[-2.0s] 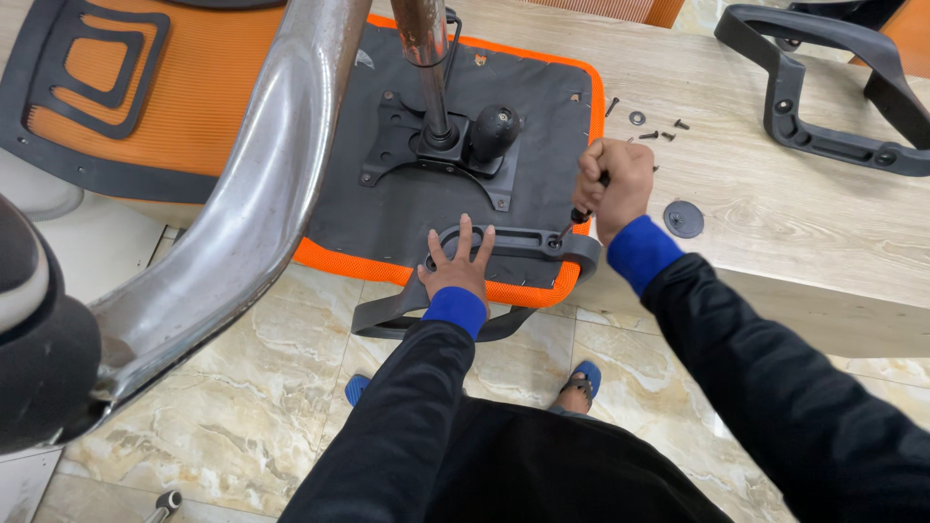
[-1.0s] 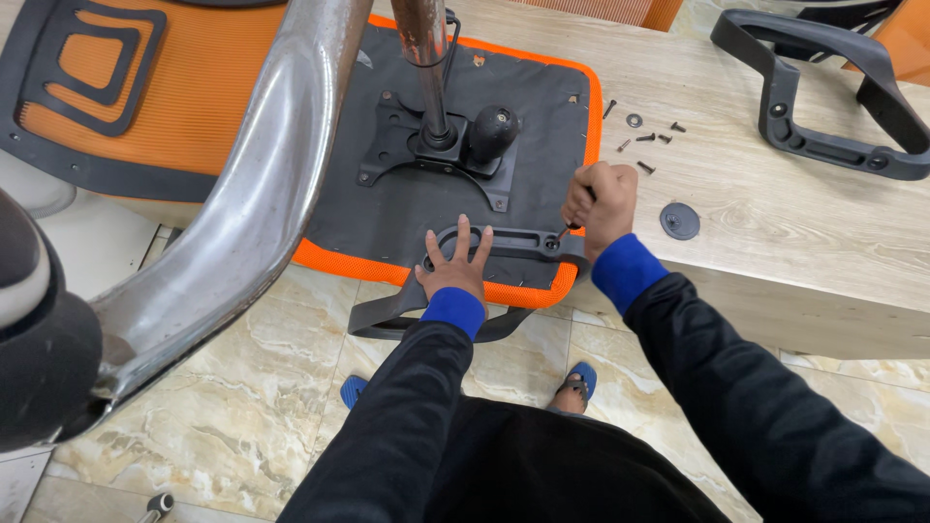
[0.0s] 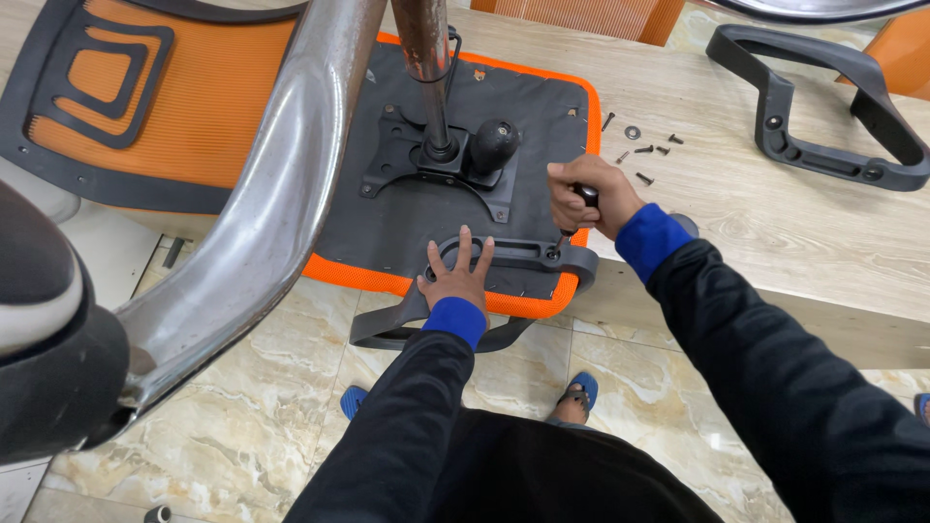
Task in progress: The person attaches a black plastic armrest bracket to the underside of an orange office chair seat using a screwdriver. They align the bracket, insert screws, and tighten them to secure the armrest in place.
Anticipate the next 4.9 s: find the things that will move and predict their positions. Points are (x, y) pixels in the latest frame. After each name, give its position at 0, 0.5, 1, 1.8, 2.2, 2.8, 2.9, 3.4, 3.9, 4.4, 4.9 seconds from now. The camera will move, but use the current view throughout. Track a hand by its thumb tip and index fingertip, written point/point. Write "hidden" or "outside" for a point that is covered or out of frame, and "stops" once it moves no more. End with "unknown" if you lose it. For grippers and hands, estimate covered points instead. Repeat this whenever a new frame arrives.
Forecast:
red and black screwdriver: (581, 200) (567, 210) (553, 220) (564, 229) (583, 214) (582, 217) (582, 218) (582, 220) (566, 225) (577, 233) (574, 230)
right hand: (554, 165)/(587, 201) (566, 150)/(558, 197) (523, 179)/(534, 220) (577, 156)/(578, 199) (567, 197)/(586, 223) (568, 177)/(567, 204) (567, 173)/(570, 203) (587, 145)/(618, 189) (590, 136)/(583, 183) (575, 178)/(625, 208) (596, 166)/(582, 212)

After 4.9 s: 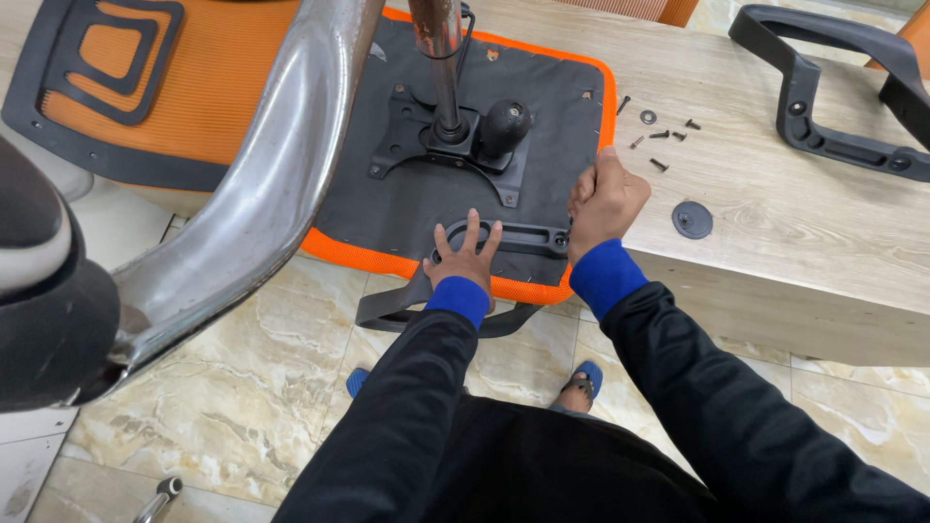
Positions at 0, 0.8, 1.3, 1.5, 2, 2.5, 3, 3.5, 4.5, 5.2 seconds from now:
red and black screwdriver: (585, 213) (582, 207) (568, 226) (597, 261) (660, 232) (682, 224) (681, 163) (659, 158) (654, 204) (682, 156)
black plastic armrest: (510, 237) (507, 234) (507, 236) (510, 235) (511, 234) (490, 236) (488, 226) (487, 225) (486, 226) (477, 226)
short black screw: (658, 164) (658, 164) (658, 164) (658, 164) (658, 164) (658, 164) (658, 164) (652, 176) (641, 200) (663, 199)
left hand: (472, 306)/(499, 222) (465, 305)/(496, 220) (470, 305)/(498, 221) (471, 302)/(499, 220) (507, 297)/(500, 222) (570, 251)/(540, 190) (585, 212)/(542, 165) (580, 215)/(540, 160) (557, 248)/(525, 198) (599, 238)/(523, 176)
right hand: (610, 147)/(594, 194) (585, 161)/(592, 205) (543, 201)/(548, 220) (560, 222)/(557, 246) (645, 235)/(646, 243) (667, 232)/(673, 234) (662, 171)/(674, 172) (648, 165)/(653, 155) (639, 204)/(652, 201) (657, 154)/(668, 172)

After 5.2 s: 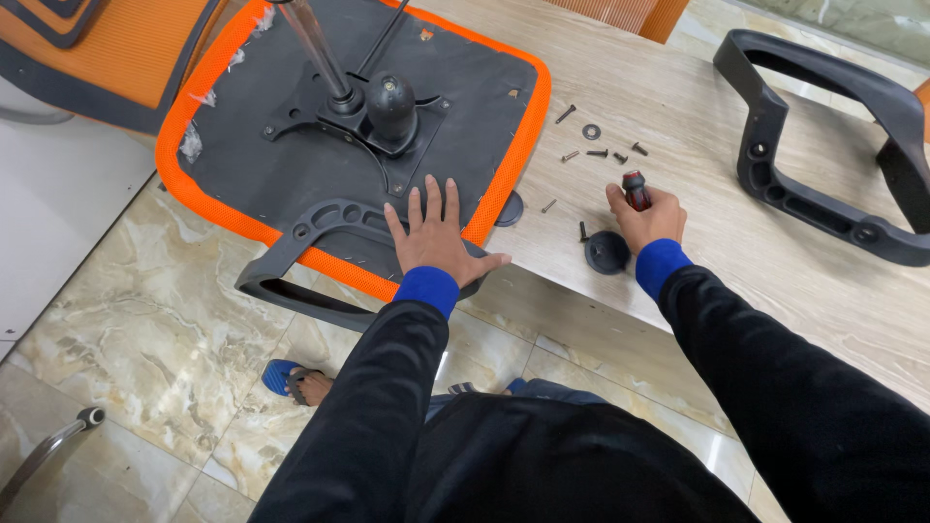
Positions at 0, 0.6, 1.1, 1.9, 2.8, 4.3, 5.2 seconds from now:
red and black screwdriver: (638, 196) (579, 131) (624, 96) (533, 271) (432, 325) (386, 241) (343, 349)
black plastic armrest: (379, 222) (387, 227) (393, 229) (390, 229) (410, 236) (402, 227) (404, 240)
long black screw: (565, 113) (584, 98) (599, 85) (475, 247) (352, 303) hidden hidden
left hand: (510, 264)/(446, 182) (511, 282)/(457, 175) (523, 282)/(461, 177) (499, 284)/(457, 185) (353, 284)/(315, 245) (312, 267)/(298, 260) (311, 301)/(289, 222)
right hand: (608, 187)/(622, 210) (579, 141)/(571, 122) (604, 98)/(620, 101) (502, 250)/(501, 252) (402, 302)/(408, 310) (380, 258)/(391, 234) (354, 350)/(372, 328)

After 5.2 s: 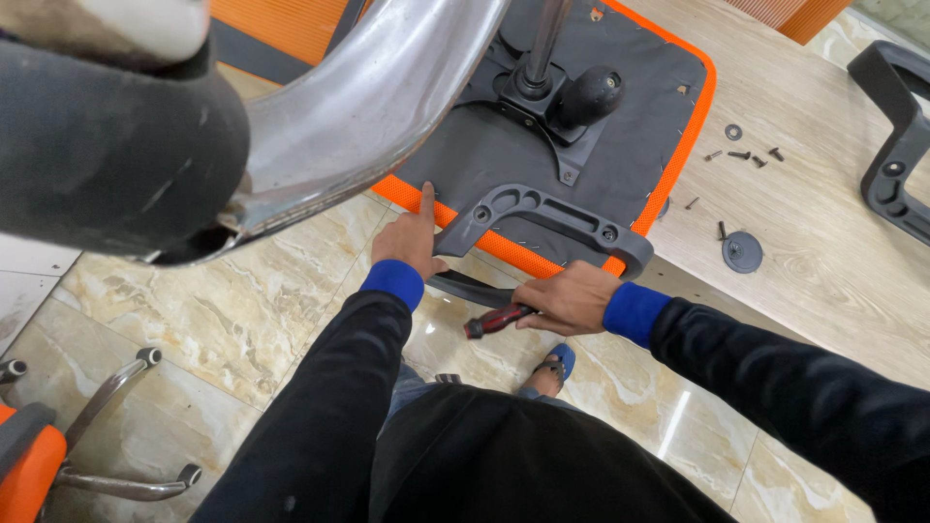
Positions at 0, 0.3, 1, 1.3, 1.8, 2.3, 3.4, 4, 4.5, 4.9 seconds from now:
red and black screwdriver: (501, 318) (494, 265) (471, 313) (513, 223) (537, 277) (522, 254) (528, 268) (505, 312) (504, 332) (473, 319)
black plastic armrest: (548, 211) (555, 213) (553, 206) (555, 206) (552, 207) (552, 214) (555, 218) (509, 241) (498, 234) (459, 211)
left hand: (441, 266)/(421, 182) (423, 254)/(433, 180) (409, 241)/(435, 180) (409, 237)/(437, 181) (420, 219)/(434, 178) (421, 210)/(435, 181) (435, 210)/(451, 168) (392, 293)/(384, 289) (391, 290)/(380, 287) (364, 248)/(388, 212)
right hand: (520, 320)/(527, 299) (507, 271)/(536, 268) (499, 316)/(514, 297) (526, 245)/(545, 244) (547, 304)/(541, 317) (527, 274)/(515, 296) (525, 295)/(511, 306) (498, 330)/(492, 339) (499, 350)/(477, 365) (473, 329)/(445, 333)

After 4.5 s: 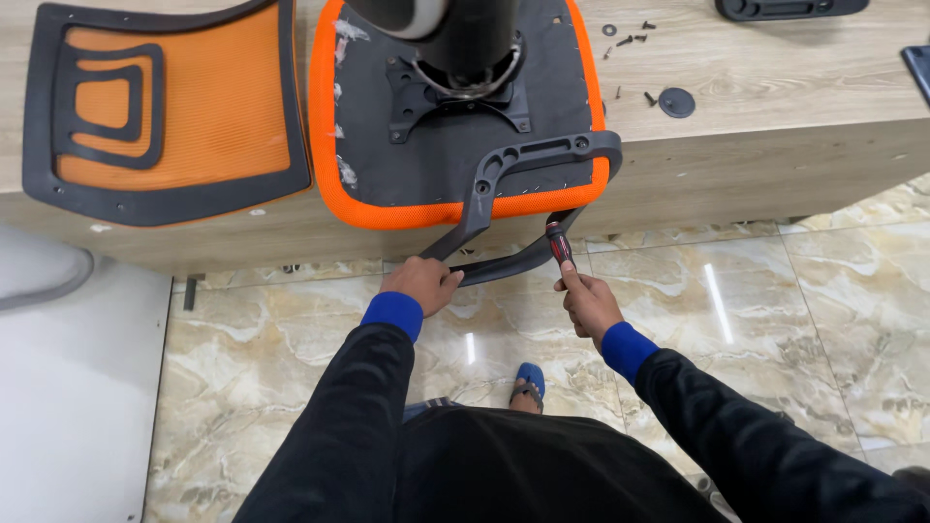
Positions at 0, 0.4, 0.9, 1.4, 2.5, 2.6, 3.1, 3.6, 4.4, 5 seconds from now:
red and black screwdriver: (561, 250) (532, 257) (590, 316) (509, 327) (473, 306) (497, 295) (464, 228) (481, 203) (518, 347) (578, 373)
black plastic armrest: (532, 153) (501, 159) (501, 159) (501, 159) (501, 159) (501, 159) (501, 159) (501, 159) (501, 159) (516, 185)
left hand: (460, 277)/(446, 286) (419, 260)/(417, 225) (395, 230)/(405, 188) (396, 256)/(425, 192) (403, 264)/(443, 204) (402, 265)/(442, 204) (409, 257)/(436, 211) (415, 246)/(432, 208) (403, 242)/(398, 228) (463, 308)/(472, 286)
right hand: (567, 263)/(557, 290) (538, 263)/(518, 284) (572, 316)/(556, 310) (512, 332)/(497, 340) (463, 312)/(442, 318) (485, 303)/(466, 314) (446, 240)/(456, 262) (459, 224)/(469, 244) (504, 363)/(508, 352) (560, 378)/(560, 381)

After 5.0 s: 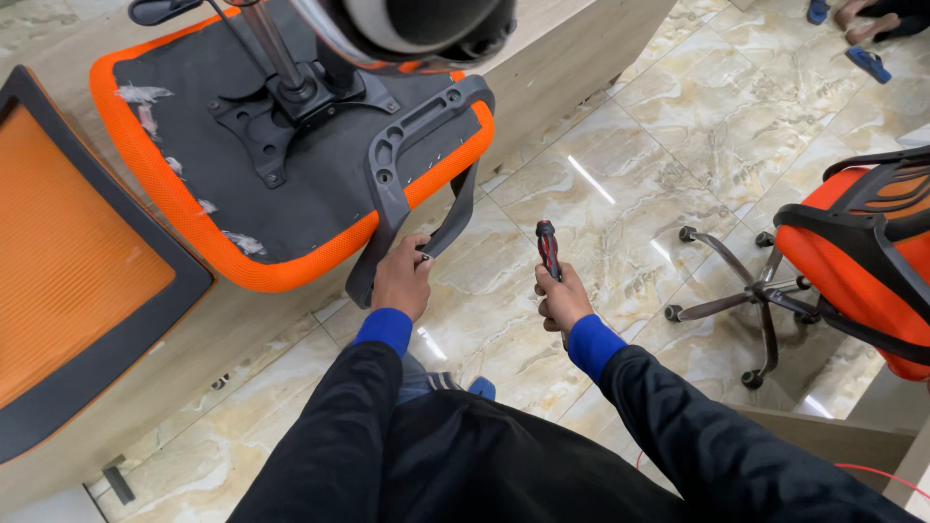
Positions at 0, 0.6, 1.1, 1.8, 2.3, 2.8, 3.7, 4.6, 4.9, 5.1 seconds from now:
red and black screwdriver: (549, 256) (496, 200) (501, 190) (465, 181) (452, 202) (428, 176) (409, 81) (374, 47) (394, 78) (392, 79)
black plastic armrest: (413, 123) (410, 101) (413, 94) (408, 96) (403, 95) (403, 103) (391, 69) (389, 82) (391, 101) (391, 110)
left hand: (429, 265)/(425, 242) (362, 160)/(350, 159) (362, 200)/(351, 205) (361, 203)/(350, 210) (361, 189)/(351, 196) (360, 160)/(352, 169) (362, 148)/(355, 153) (365, 155)/(359, 154) (368, 166)/(359, 161) (367, 170)/(357, 164)
right hand: (539, 268)/(539, 272) (504, 206)/(510, 223) (513, 192)/(525, 210) (479, 181)/(491, 193) (470, 201)/(476, 197) (444, 168)/(445, 172) (428, 89)/(411, 83) (374, 58)/outside (388, 60)/(383, 20) (393, 70)/(384, 21)

